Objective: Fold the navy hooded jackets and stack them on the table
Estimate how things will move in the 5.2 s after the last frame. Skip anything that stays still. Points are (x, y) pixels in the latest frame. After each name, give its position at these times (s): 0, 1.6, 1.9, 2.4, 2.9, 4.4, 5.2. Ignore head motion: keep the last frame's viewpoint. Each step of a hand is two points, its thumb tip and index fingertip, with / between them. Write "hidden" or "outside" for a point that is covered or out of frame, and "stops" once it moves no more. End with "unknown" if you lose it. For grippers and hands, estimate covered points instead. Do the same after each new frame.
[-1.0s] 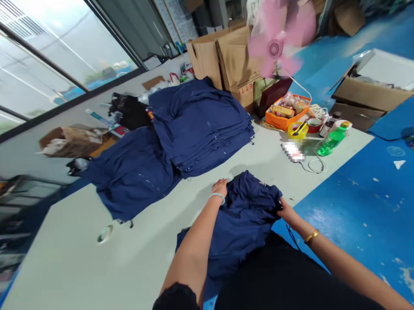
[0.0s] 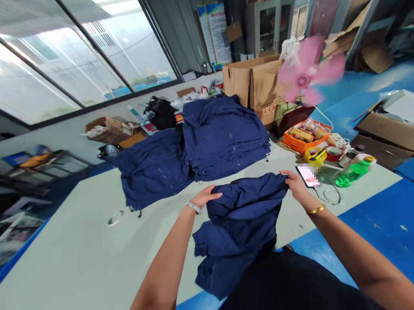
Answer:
navy hooded jacket: (238, 222) (297, 191) (255, 194) (253, 196) (254, 198) (251, 204) (255, 201)
left hand: (223, 194)/(223, 191) (195, 190)/(182, 192) (208, 171)/(201, 166) (249, 218)/(238, 210) (239, 226)/(231, 216) (206, 240)/(207, 241) (220, 195)/(221, 191)

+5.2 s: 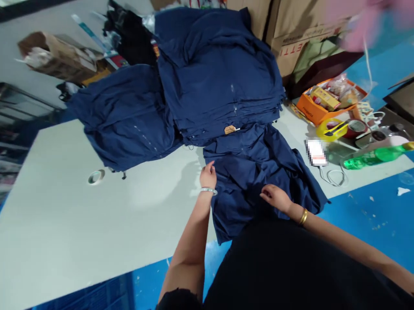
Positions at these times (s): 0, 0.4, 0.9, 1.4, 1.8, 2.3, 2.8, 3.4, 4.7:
navy hooded jacket: (252, 177) (252, 172) (253, 170) (250, 173) (253, 169) (252, 168) (259, 170) (254, 177) (253, 171)
left hand: (213, 167)/(214, 161) (212, 156)/(210, 154) (223, 164)/(213, 155) (230, 181)/(223, 171) (246, 183)/(242, 170) (261, 188)/(261, 178) (245, 180)/(255, 181) (242, 196)/(236, 193) unknown
right hand: (261, 194)/(261, 192) (266, 196)/(259, 186) (287, 178)/(289, 170) (271, 175)/(271, 165) (288, 179)/(287, 177) (318, 191)/(318, 187) (284, 199)/(275, 185) (290, 160)/(288, 153) (279, 125)/(282, 125)

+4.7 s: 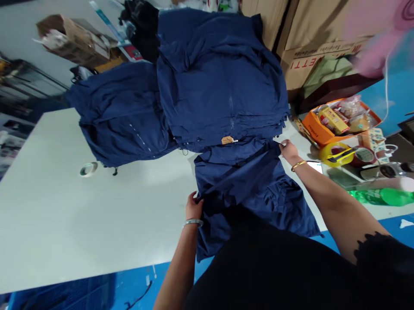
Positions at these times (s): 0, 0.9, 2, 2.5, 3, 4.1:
navy hooded jacket: (246, 188) (242, 188) (243, 198) (238, 196) (240, 196) (243, 198)
right hand: (280, 144)/(283, 144) (269, 184)/(267, 174) (254, 175)/(251, 168) (237, 159)/(237, 155) (251, 189)/(244, 187) (243, 177)/(241, 174)

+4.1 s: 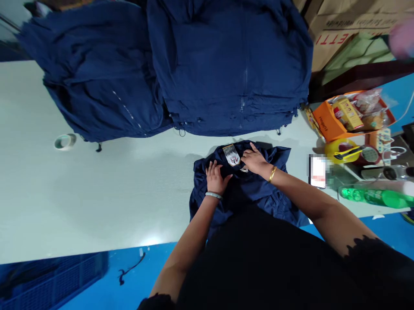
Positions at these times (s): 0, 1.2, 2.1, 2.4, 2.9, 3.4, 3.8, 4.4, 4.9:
left hand: (230, 174)/(222, 166) (226, 170)/(230, 161) (221, 164)/(216, 154) (220, 163)/(216, 161) (220, 154)/(217, 154) (215, 169)/(211, 158) (206, 154)/(206, 154) (208, 177)/(189, 167) (211, 175)/(208, 176)
right hand: (245, 167)/(243, 163) (243, 145)/(241, 146) (237, 157)/(239, 149) (238, 157)/(240, 149) (253, 151)/(249, 141) (271, 153)/(269, 151) (276, 142)/(274, 144) (276, 158)/(290, 149) (276, 162)/(279, 158)

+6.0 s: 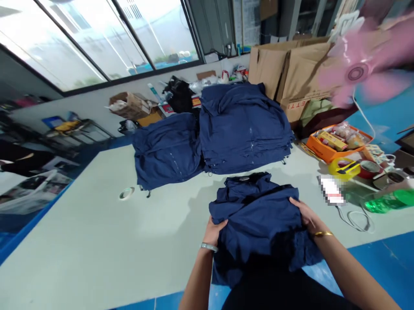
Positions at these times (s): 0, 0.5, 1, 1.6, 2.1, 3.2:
navy hooded jacket: (259, 226) (259, 240) (229, 240) (147, 186) (150, 134) (168, 145)
left hand: (228, 220)/(221, 211) (224, 244)/(212, 231) (176, 241)/(164, 224) (112, 193)/(106, 182) unknown
right hand: (286, 200)/(284, 200) (284, 215)/(280, 219) (258, 192)/(258, 187) (184, 163)/(191, 157) (158, 101)/(166, 100) (177, 124)/(182, 118)

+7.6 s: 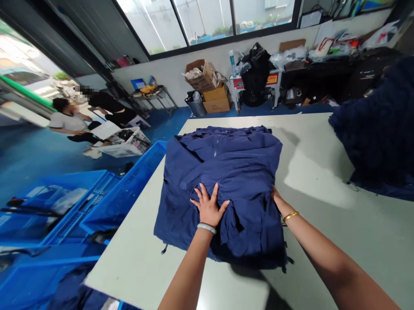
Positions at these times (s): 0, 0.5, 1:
navy hooded jacket: (223, 185) (200, 165) (198, 156)
smaller stack of navy jackets: (220, 215) (196, 188) (196, 179)
left hand: (227, 200)/(215, 184) (203, 174)/(193, 162) (204, 165)/(192, 157)

